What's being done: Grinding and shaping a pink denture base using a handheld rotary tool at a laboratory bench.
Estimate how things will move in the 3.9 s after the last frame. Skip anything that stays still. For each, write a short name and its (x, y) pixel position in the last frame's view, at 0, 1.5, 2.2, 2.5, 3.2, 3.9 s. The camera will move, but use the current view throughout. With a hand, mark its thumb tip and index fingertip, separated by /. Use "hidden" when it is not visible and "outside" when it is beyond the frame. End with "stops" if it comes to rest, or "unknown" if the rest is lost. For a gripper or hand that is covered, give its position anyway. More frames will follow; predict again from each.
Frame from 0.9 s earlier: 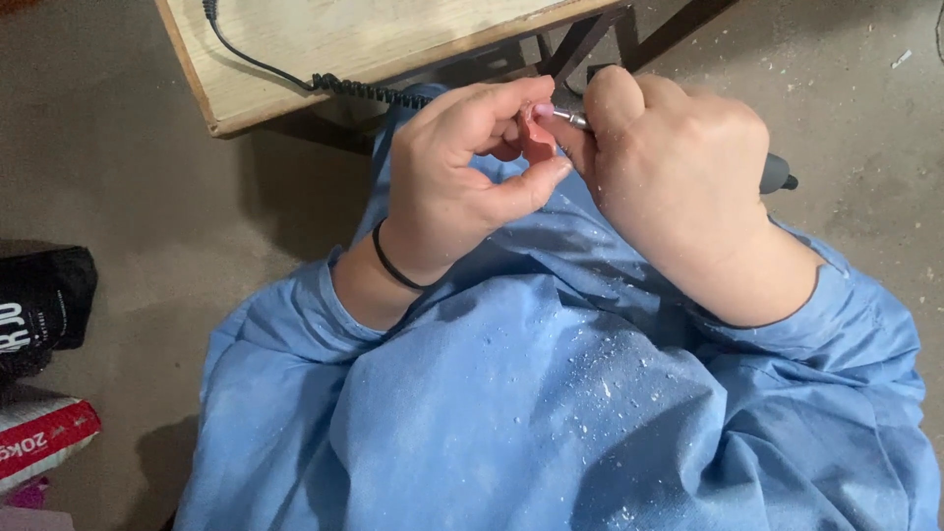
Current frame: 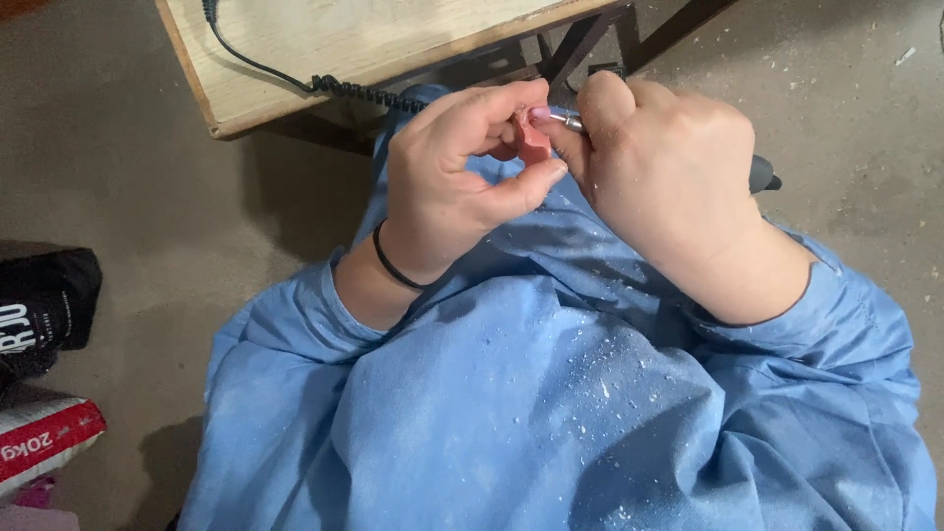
right hand: (539, 114)/(620, 135) (540, 113)/(620, 134) (536, 111)/(616, 130) (540, 103)/(610, 131) (562, 132)/(604, 133) (557, 147)/(587, 135)

